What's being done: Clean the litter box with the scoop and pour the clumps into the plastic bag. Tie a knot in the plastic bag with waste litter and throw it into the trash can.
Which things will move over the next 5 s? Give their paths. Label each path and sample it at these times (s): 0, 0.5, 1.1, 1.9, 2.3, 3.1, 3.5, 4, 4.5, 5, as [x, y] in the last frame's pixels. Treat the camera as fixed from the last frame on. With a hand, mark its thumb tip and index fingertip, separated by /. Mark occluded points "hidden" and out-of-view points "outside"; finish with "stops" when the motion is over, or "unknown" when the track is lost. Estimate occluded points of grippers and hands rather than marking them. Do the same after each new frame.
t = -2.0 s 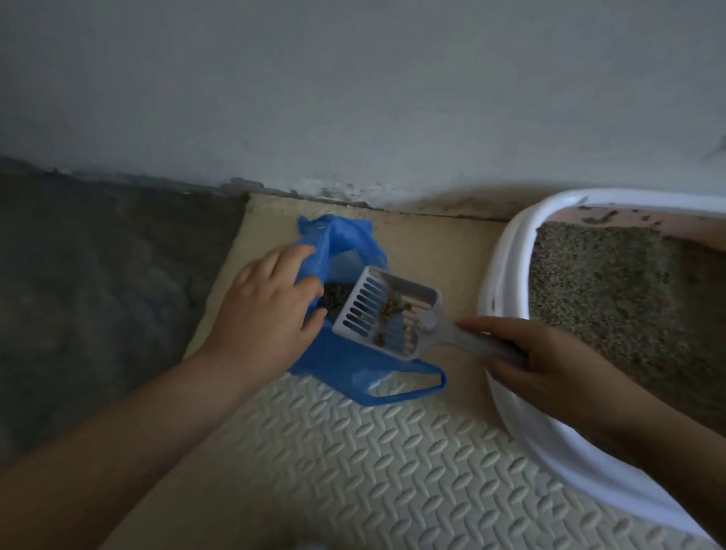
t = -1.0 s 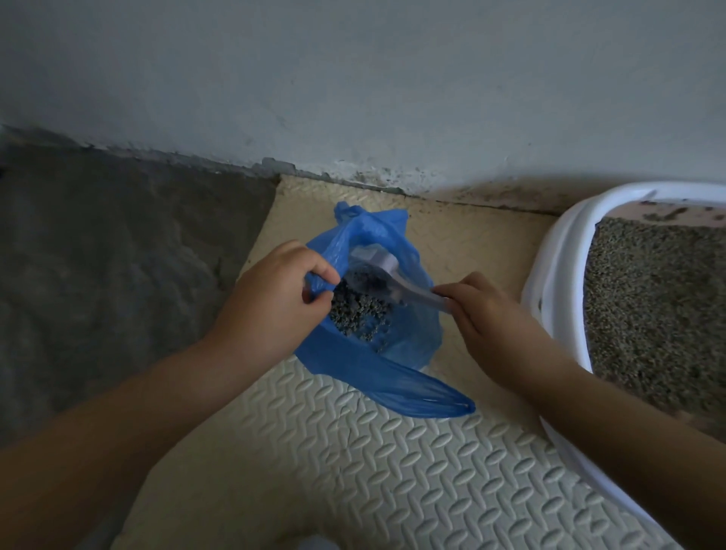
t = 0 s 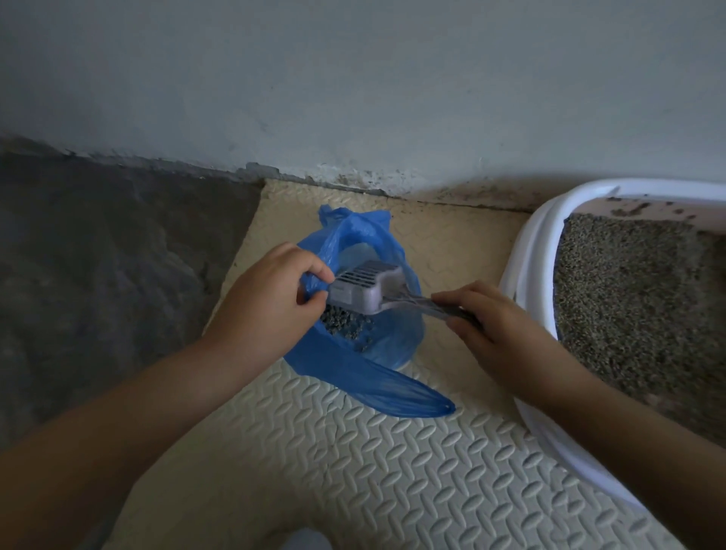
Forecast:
grey slotted litter scoop: [388, 291] [626, 312] outside outside stops
blue plastic bag: [357, 318] [387, 302] [387, 302] [387, 302] [387, 302] [351, 305] [346, 286] [330, 233] [339, 247] [346, 246]
left hand: [320, 291]/[331, 280] [484, 325]/[503, 297] [560, 369]/[568, 361] [562, 362]/[571, 340] [416, 254]/[422, 229] [398, 192]/[368, 220] [356, 172]/[342, 193] [230, 166]/[243, 172] [293, 161]/[286, 196] [326, 162]/[333, 162]
right hand: [446, 314]/[429, 294] outside/[715, 351] outside outside [461, 351]/[466, 315] [420, 388]/[424, 368] [426, 278]/[420, 272] [424, 131]/[381, 127] [414, 161]/[383, 135] [434, 147]/[422, 121]

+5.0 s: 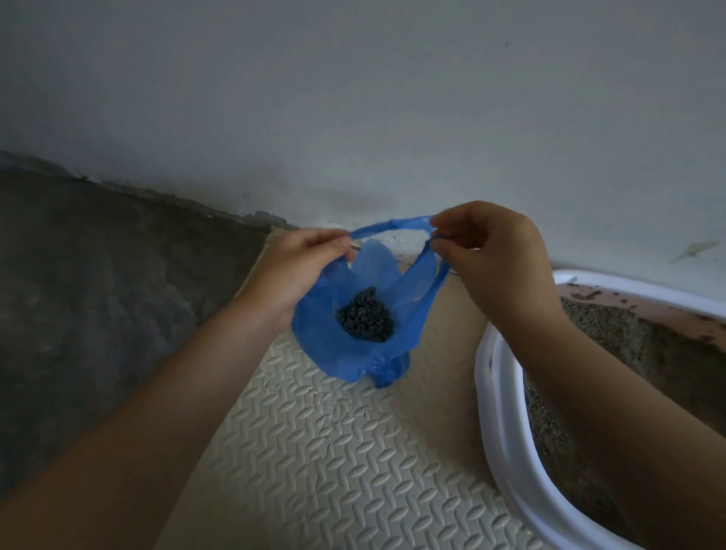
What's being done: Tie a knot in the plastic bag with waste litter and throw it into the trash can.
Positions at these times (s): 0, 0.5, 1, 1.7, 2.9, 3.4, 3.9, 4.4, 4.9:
blue plastic bag: [363, 314] [377, 294] [399, 296] [406, 302] [398, 303] [401, 303] [410, 306] [407, 302] [382, 313]
left hand: [348, 238]/[355, 240] [280, 171]/[290, 158] [415, 201]/[433, 198] [445, 203]/[435, 228] [430, 208]/[438, 213] [424, 211]/[430, 214] [422, 217]/[430, 218] [405, 208]/[416, 213] [278, 258]/[282, 260]
right hand: [438, 241]/[431, 223] [462, 163]/[470, 159] [432, 180]/[441, 176] [486, 207]/[480, 197] [445, 250]/[436, 230] [435, 264]/[453, 259] [439, 272]/[467, 269] [487, 257]/[485, 257] [535, 291]/[530, 300]

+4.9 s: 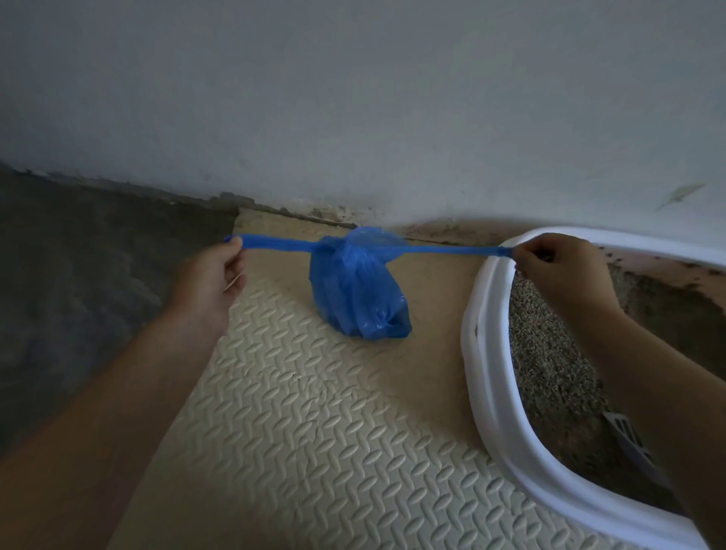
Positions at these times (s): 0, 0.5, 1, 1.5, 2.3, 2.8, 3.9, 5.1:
blue plastic bag: [356, 288] [348, 302] [360, 295] [387, 289] [393, 300] [385, 302] [397, 279] [451, 214]
left hand: [239, 239]/[244, 241] [216, 285]/[218, 285] [274, 187]/[278, 200] [390, 186]/[398, 174] [411, 188]/[417, 170] [399, 185]/[407, 171] [412, 216]/[407, 241] [370, 212]/[381, 220]
right hand: [517, 251]/[513, 261] [518, 271]/[515, 287] [487, 199]/[483, 213] [415, 117]/[399, 133] [416, 237]/[408, 223] [391, 236]/[384, 232] [378, 307]/[434, 251] [475, 203]/[468, 156]

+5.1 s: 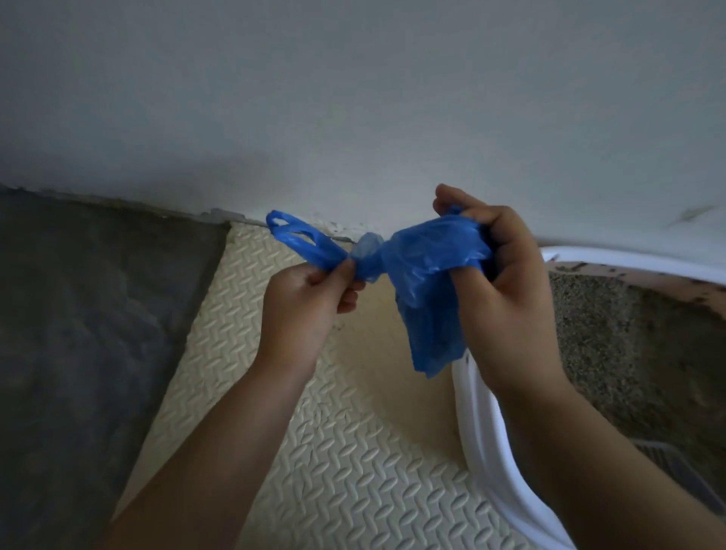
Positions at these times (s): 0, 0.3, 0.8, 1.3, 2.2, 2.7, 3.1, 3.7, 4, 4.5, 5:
blue plastic bag: [429, 272] [473, 285] outside hidden hidden hidden hidden hidden hidden hidden hidden
left hand: [348, 261]/[358, 273] [406, 253]/[423, 265] unknown
right hand: [451, 265]/[441, 222] [582, 165]/[586, 94] unknown

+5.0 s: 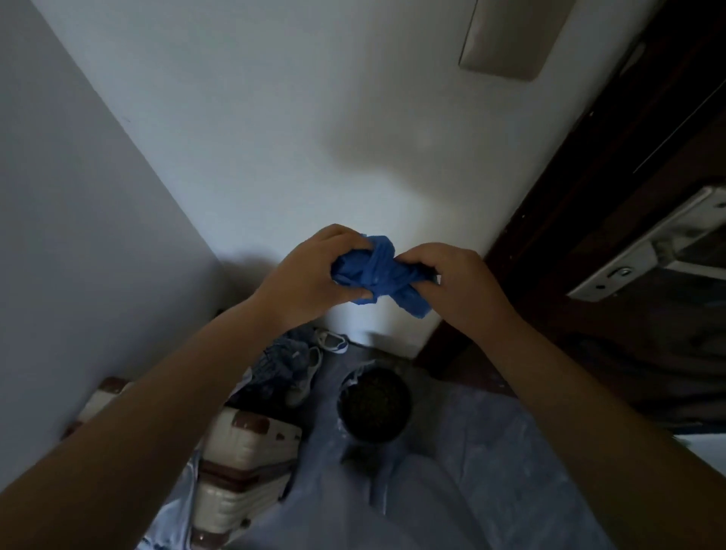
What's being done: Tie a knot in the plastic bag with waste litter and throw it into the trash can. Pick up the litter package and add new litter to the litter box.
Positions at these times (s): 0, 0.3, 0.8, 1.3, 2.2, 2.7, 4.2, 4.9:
blue plastic bag: [380, 272] [385, 319] [379, 368] [378, 404] [378, 404] hidden hidden hidden
left hand: [372, 295]/[376, 247] [385, 318]/[384, 295] [386, 371]/[377, 343] [372, 369]/[350, 325] unknown
right hand: [418, 281]/[396, 261] [425, 313]/[413, 295] [416, 356]/[402, 339] [426, 341]/[416, 329] outside unknown

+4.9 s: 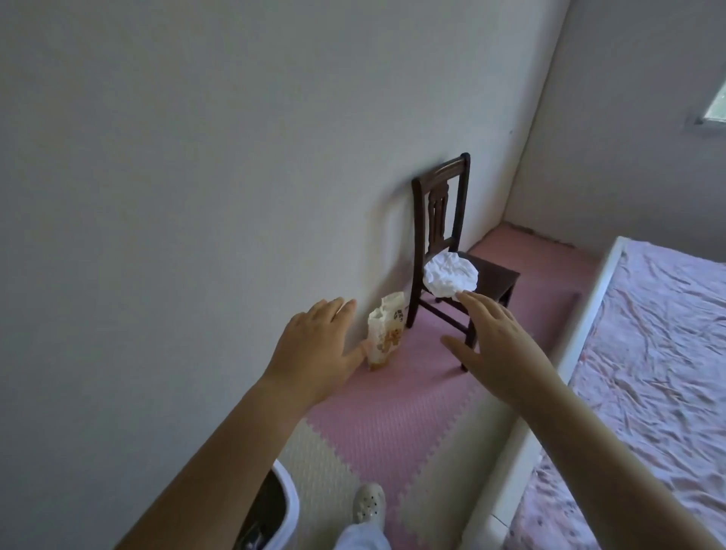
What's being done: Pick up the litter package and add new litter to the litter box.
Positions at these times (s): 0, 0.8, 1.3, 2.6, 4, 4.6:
cream cat litter package with cartoon print: [386, 330] [386, 330] [386, 330] [387, 333] [305, 245] [209, 354]
left hand: [372, 336]/[355, 292] [398, 230]/[388, 217] [393, 258]/[378, 255] [373, 321]/[374, 323] [259, 207]/[259, 208] [102, 338]/[106, 337]
right hand: [440, 336]/[457, 286] [423, 234]/[430, 216] [407, 243]/[408, 232] [407, 299]/[404, 301] [334, 166]/[328, 167] [217, 249]/[213, 251]

